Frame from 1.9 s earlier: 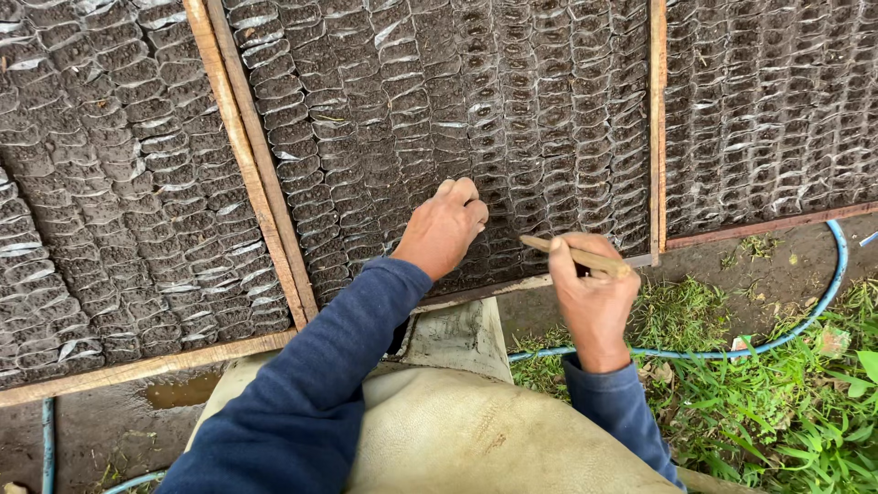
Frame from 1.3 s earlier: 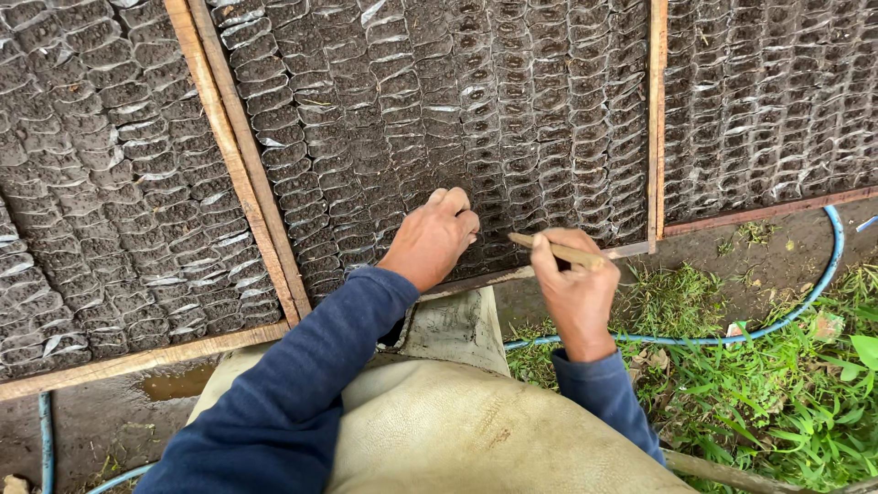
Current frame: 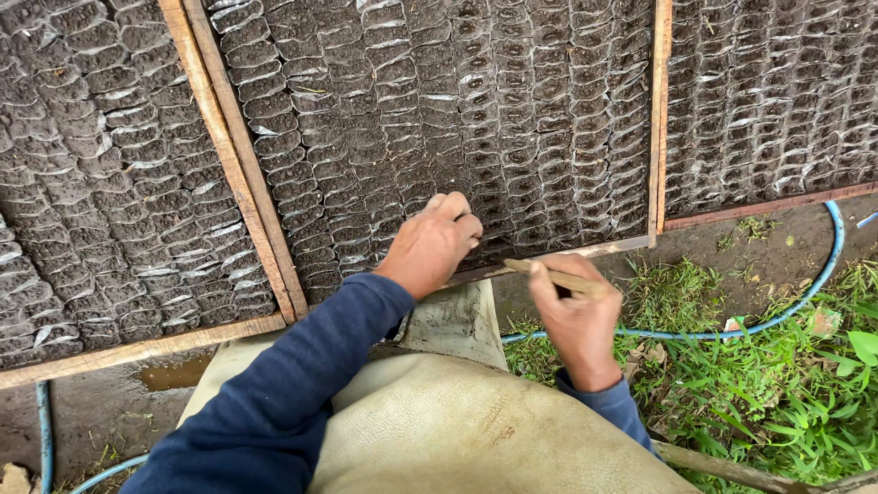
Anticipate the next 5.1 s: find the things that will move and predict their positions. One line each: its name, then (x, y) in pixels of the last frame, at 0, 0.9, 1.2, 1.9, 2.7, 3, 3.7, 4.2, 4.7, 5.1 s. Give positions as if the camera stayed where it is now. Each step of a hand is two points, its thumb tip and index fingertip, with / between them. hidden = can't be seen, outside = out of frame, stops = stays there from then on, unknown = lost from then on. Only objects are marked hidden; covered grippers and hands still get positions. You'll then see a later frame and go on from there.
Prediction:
pointed wooden stick: (556, 277) (528, 283) (513, 267) (508, 247) (484, 198) (486, 184) (469, 144) (484, 111) (486, 70) (472, 42)
left hand: (476, 243)/(471, 238) (443, 254)/(439, 247) (443, 253)/(440, 246) (439, 244)/(439, 234) (429, 215)/(431, 188) (425, 200)/(429, 179) (419, 169)/(420, 146) (411, 139)/(412, 118) (408, 125)/(409, 99) (407, 102)/(407, 78)
right hand: (534, 264)/(534, 264) (509, 267)/(506, 269) (496, 253)/(493, 253) (486, 232)/(483, 234) (464, 183)/(464, 183) (466, 167)/(463, 167) (448, 128)/(448, 130) (463, 93)/(461, 91) (466, 51)/(464, 49) (449, 29)/(445, 28)

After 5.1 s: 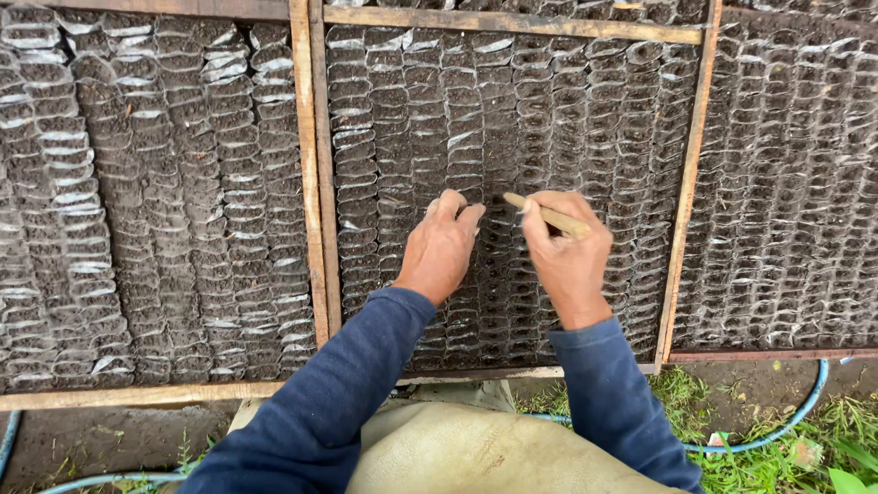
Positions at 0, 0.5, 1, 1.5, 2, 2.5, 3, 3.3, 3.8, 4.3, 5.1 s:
pointed wooden stick: (547, 215) (556, 190) (549, 157) (558, 138) (554, 106) (556, 86) (551, 67) (564, 55) (540, 21) (500, 16) (514, 53)
left hand: (476, 228)/(479, 210) (480, 200)/(482, 179) (476, 175)/(479, 152) (479, 134)/(483, 120) (480, 97)/(481, 87) (486, 75)/(478, 76) (477, 68)/(475, 68) (482, 63)/(477, 61) (458, 29)/(459, 29) (438, 37)/(437, 32) (445, 66)/(440, 65)
right hand: (531, 201)/(529, 201) (540, 173)/(539, 175) (533, 141)/(531, 143) (541, 121)/(539, 123) (537, 91)/(535, 92) (537, 70)/(535, 73) (533, 52)/(533, 56) (548, 34)/(544, 37) (521, 1)/(518, 6) (483, 0)/(480, 6) (496, 41)/(493, 47)

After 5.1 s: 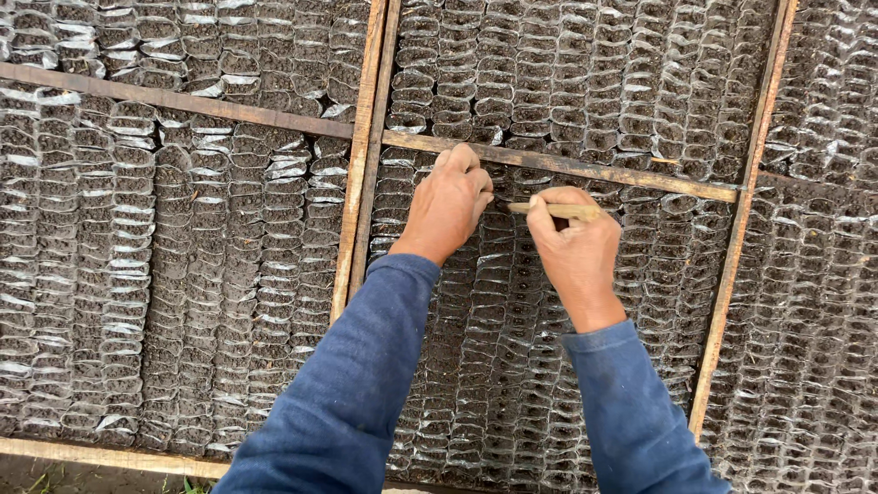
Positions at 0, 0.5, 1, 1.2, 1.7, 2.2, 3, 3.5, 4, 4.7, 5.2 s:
pointed wooden stick: (554, 210) (574, 241) (570, 264) (549, 263) (563, 298) (544, 312) (551, 350) (542, 376) (525, 384) (522, 411) (512, 420)
left hand: (487, 197)/(483, 196) (487, 220)/(484, 220) (485, 241)/(482, 241) (483, 250)/(479, 249) (482, 265)/(477, 263) (481, 285)/(476, 284) (476, 315)/(469, 315) (468, 330)/(461, 329) (469, 347)/(462, 346) (464, 371)/(457, 368) (460, 387)/(454, 387)
right hand: (539, 196)/(536, 201) (557, 224)/(555, 231) (551, 246)/(549, 253) (535, 249)/(531, 256) (546, 279)/(544, 286) (530, 297)/(527, 301) (535, 331)/(532, 336) (529, 358)/(525, 363) (510, 367)/(505, 373) (505, 395)/(504, 397) (501, 404)/(498, 404)

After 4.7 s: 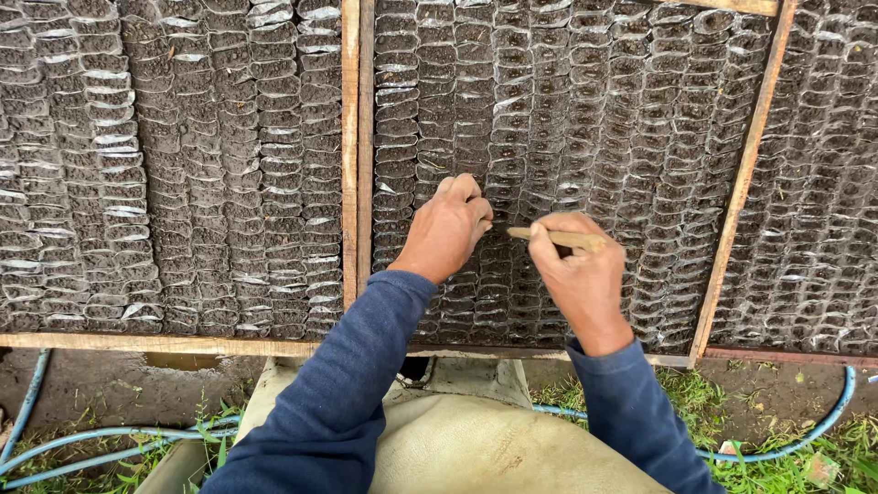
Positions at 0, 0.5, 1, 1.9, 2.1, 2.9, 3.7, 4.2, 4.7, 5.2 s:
pointed wooden stick: (556, 237) (545, 250) (562, 280) (559, 316) (543, 311) (536, 345) (529, 390) (555, 386) (528, 379) (512, 388)
left hand: (487, 226)/(480, 222) (485, 242)/(479, 242) (481, 257)/(474, 255) (481, 281)/(474, 280) (481, 288)/(474, 287) (473, 318)/(467, 321) (435, 335)/(429, 335) (439, 337)/(435, 335) (433, 333)/(430, 331) (428, 337)/(426, 335)
right hand: (537, 225)/(536, 226) (532, 236)/(530, 237) (542, 266)/(541, 268) (538, 304)/(536, 304) (528, 298)/(525, 302) (521, 332)/(518, 330) (510, 377)/(508, 384) (535, 371)/(536, 373) (508, 366)/(507, 371) (491, 375)/(491, 379)

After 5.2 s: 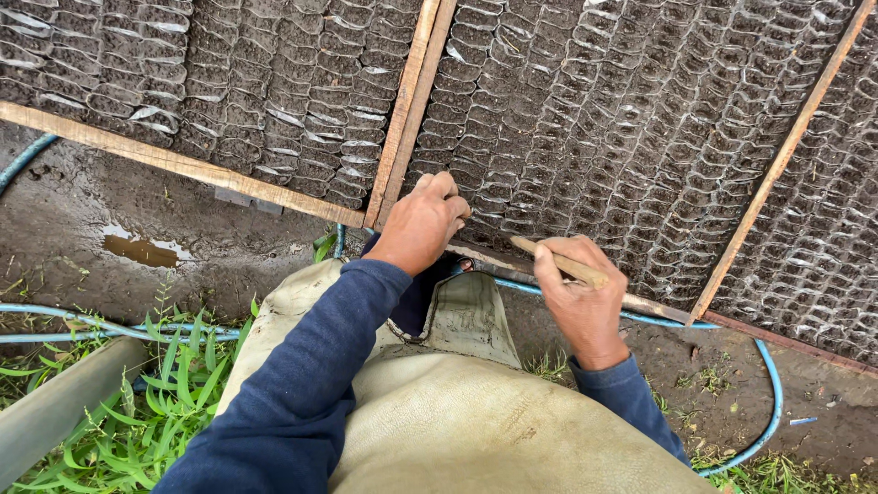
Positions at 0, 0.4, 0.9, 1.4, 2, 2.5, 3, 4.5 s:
pointed wooden stick: (558, 261) (541, 253) (537, 239) (554, 222) (566, 189) (573, 157) (587, 138) (609, 44)
left hand: (459, 225)/(459, 220) (468, 223)/(468, 218) (467, 219)/(465, 211) (473, 208)/(474, 198) (482, 197)/(487, 185) (491, 174)/(501, 155) (494, 155)/(503, 134) (520, 81)/(533, 56)
right hand: (539, 245)/(538, 249) (520, 236)/(516, 243) (519, 222)/(516, 227) (533, 204)/(530, 208) (550, 173)/(544, 176) (557, 137)/(550, 140) (571, 118)/(565, 125) (594, 27)/(595, 29)

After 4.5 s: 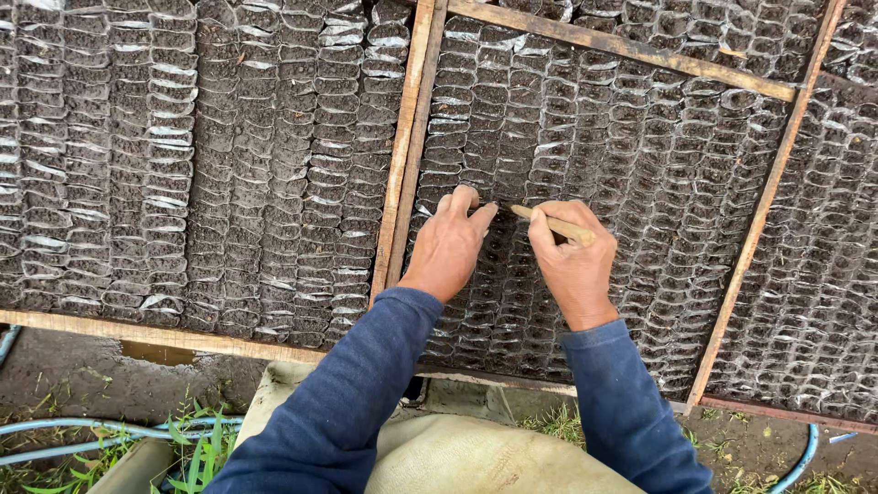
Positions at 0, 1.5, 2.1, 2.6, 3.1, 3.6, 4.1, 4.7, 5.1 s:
pointed wooden stick: (553, 224) (583, 161) (577, 124) (598, 101) (599, 73) (619, 29) (591, 6) (563, 26) (557, 49)
left hand: (484, 233)/(492, 211) (486, 196)/(494, 173) (500, 166)/(506, 140) (509, 131)/(510, 104) (514, 117)/(516, 89) (505, 80)/(522, 48) (480, 36)/(486, 34) (478, 27)/(483, 36) (476, 57)/(474, 57)
right hand: (537, 209)/(539, 211) (568, 142)/(566, 147) (567, 106)/(561, 109) (580, 83)/(579, 86) (581, 56)/(579, 62) (599, 12)/(594, 17) outside (544, 12)/(544, 19) (540, 35)/(537, 43)

